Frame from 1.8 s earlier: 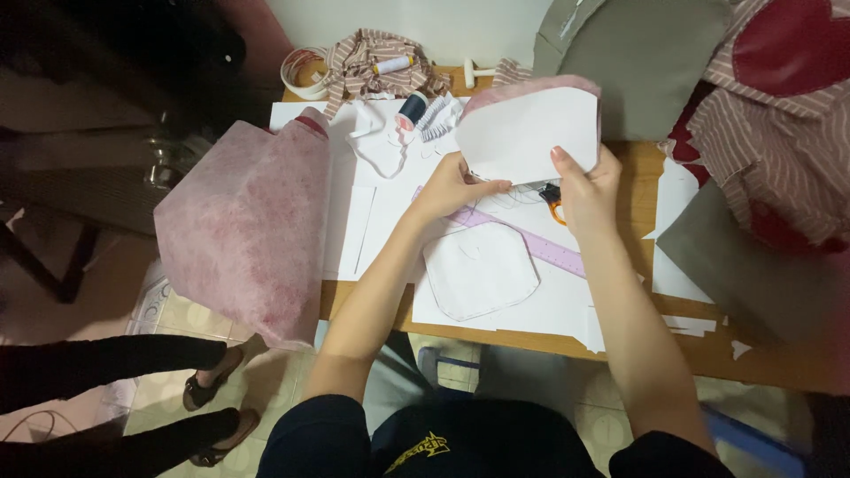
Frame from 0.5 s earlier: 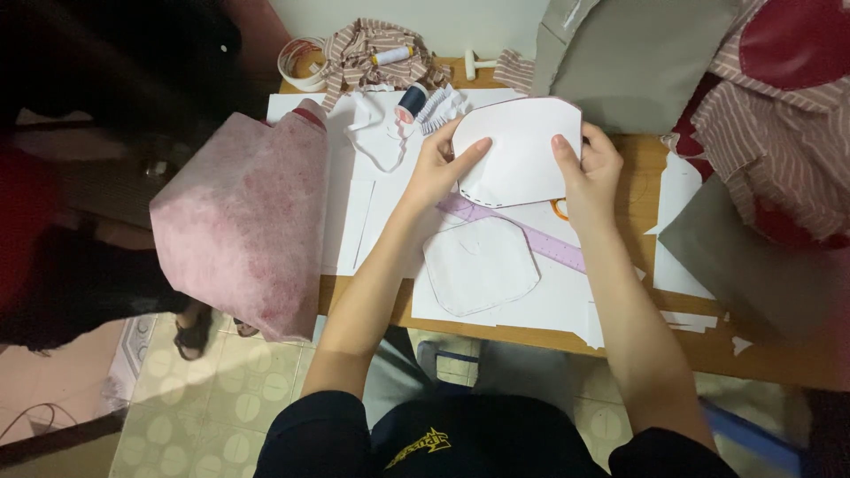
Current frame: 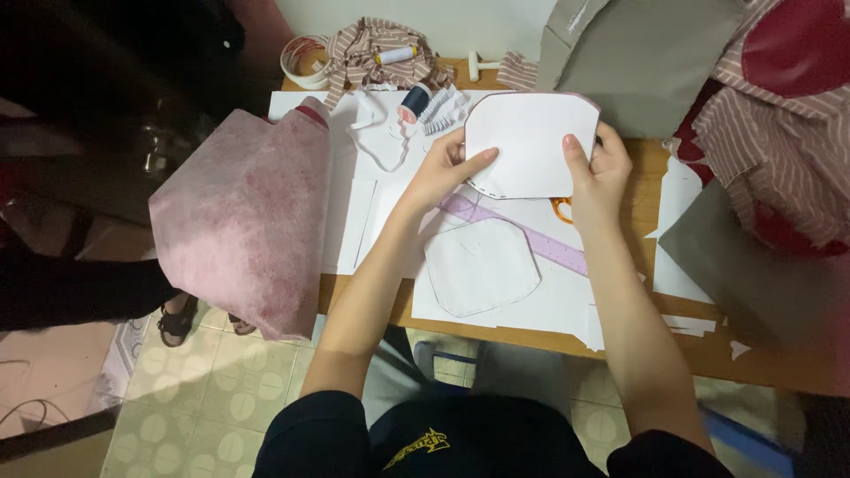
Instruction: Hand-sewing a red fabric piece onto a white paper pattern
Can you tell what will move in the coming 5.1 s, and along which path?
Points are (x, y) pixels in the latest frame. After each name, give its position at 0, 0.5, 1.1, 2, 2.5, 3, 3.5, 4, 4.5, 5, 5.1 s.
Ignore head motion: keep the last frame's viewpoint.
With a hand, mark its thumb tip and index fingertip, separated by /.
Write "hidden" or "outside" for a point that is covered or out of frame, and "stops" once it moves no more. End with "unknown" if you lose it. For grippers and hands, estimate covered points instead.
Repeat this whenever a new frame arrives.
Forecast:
red fabric piece with white paper pattern: (530, 145) (530, 144) (547, 130) (553, 125) (558, 124) (559, 124) (554, 127) (522, 147) (517, 132) (508, 112) (510, 114)
left hand: (491, 153)/(490, 136) (492, 154)/(489, 140) (500, 177)/(501, 158) (505, 181)/(497, 190) (500, 150)/(489, 187) (494, 140)/(487, 177) (484, 137)/(483, 163) (476, 130)/(477, 140) (465, 120)/(468, 128) (452, 115)/(458, 117) (452, 116)/(459, 118)
right hand: (573, 137)/(583, 122) (560, 142)/(572, 128) (577, 134)/(591, 121) (586, 132)/(602, 116) (590, 129)/(605, 118) (588, 130)/(605, 118) (583, 135)/(597, 121) (553, 143)/(564, 129) (551, 146)/(559, 134) (528, 160)/(539, 174) (527, 160)/(536, 178)

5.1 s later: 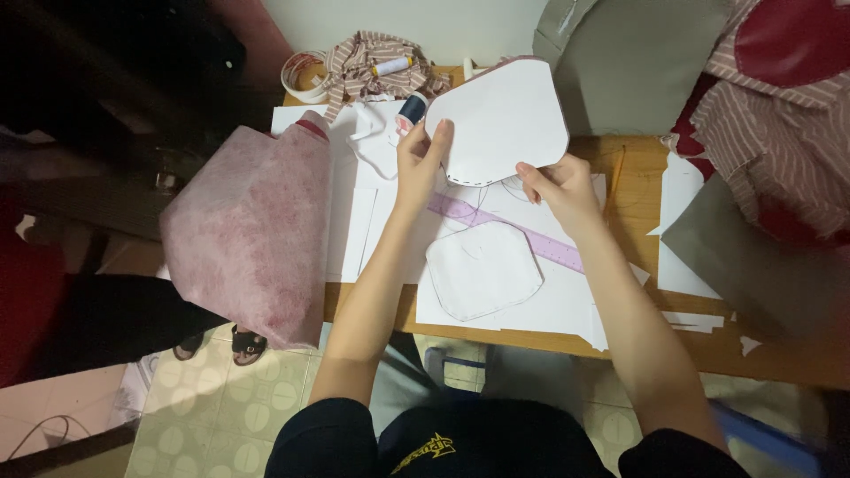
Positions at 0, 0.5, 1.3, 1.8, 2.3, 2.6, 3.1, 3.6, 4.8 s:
red fabric piece with white paper pattern: (498, 121) (493, 163) (482, 159) (489, 171) (493, 171) (496, 164) (504, 162) (498, 120) (479, 111)
left hand: (443, 126)/(450, 128) (426, 109)/(446, 114) (457, 135)/(452, 110) (472, 149)/(471, 122) (476, 150)/(474, 128) (485, 155)/(479, 133) (485, 157)/(486, 149) (477, 154)/(477, 145) (442, 129)/(445, 122)
right hand: (517, 164)/(528, 181) (531, 163)/(536, 156) (565, 143)/(563, 117) (514, 165)/(536, 131) (532, 158)/(536, 150) (531, 164)/(531, 160) (526, 163)/(523, 161) (538, 160)/(529, 143) (516, 173)/(514, 167)

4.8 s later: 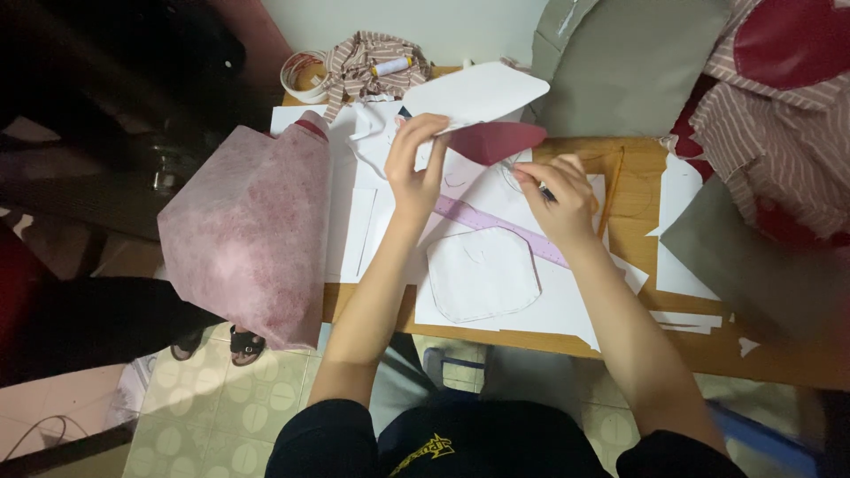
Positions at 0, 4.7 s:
red fabric piece with white paper pattern: (481, 112) (406, 89)
left hand: (443, 129)/(447, 121) (366, 104)/(370, 91)

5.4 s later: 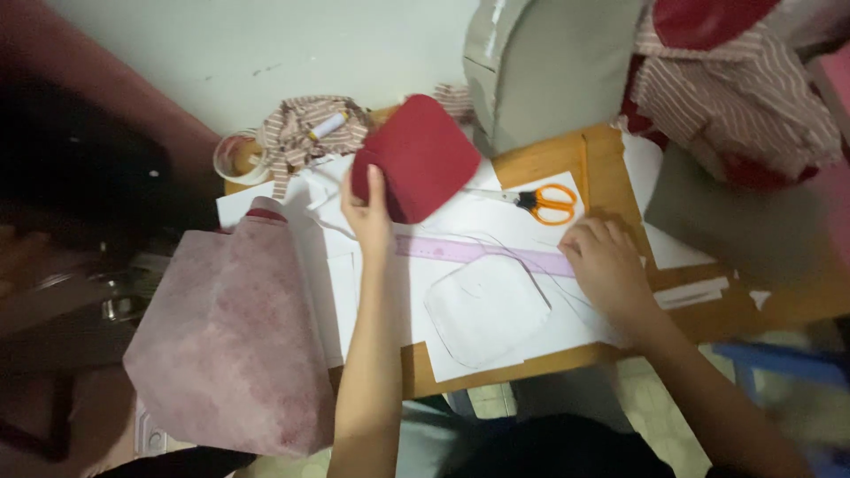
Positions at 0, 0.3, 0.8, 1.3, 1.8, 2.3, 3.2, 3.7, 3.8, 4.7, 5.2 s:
red fabric piece with white paper pattern: (416, 159) (435, 168) (459, 192) (464, 190) (463, 196) (465, 198) (468, 198) (476, 200) (475, 200) (459, 201) (460, 201)
threaded sewing needle: hidden (495, 197) (447, 192) (465, 174) (474, 163) (471, 172) (471, 172) (484, 171) (485, 171) (475, 172) (469, 173)
left hand: (377, 166)/(364, 157) (406, 169)/(397, 155) (435, 182)/(431, 167) (444, 182)/(445, 169) (450, 186)/(451, 173) (452, 187)/(453, 175) (454, 187)/(455, 173) (457, 187)/(458, 171) (457, 188)/(459, 171) (441, 190)/(441, 173) (455, 194)/(451, 177)
right hand: (561, 252)/(568, 249) (508, 204)/(505, 194) (466, 201)/(462, 193) (478, 176)/(475, 167) (491, 169)/(492, 178) (483, 181)/(483, 192) (482, 177)/(484, 196) (499, 185)/(497, 185) (500, 184)/(497, 184) (482, 174)/(482, 176) (482, 172)/(482, 182)

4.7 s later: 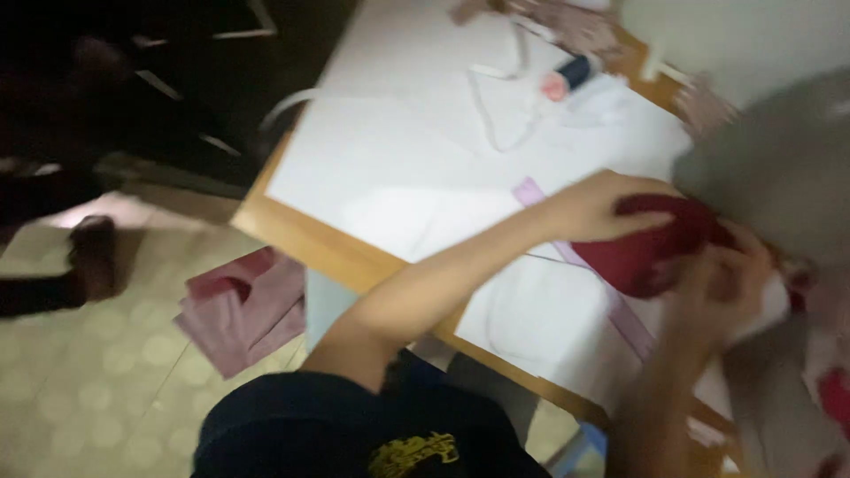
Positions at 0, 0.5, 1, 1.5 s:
red fabric piece with white paper pattern: (651, 244) (664, 256) (671, 263) (675, 269)
left hand: (657, 220)/(676, 202) (668, 244)/(691, 226) (683, 244)/(700, 238) (681, 246)/(698, 238)
right hand: (708, 249)/(707, 252) (728, 262)/(710, 267) (725, 269)/(707, 277) (720, 272)/(707, 281)

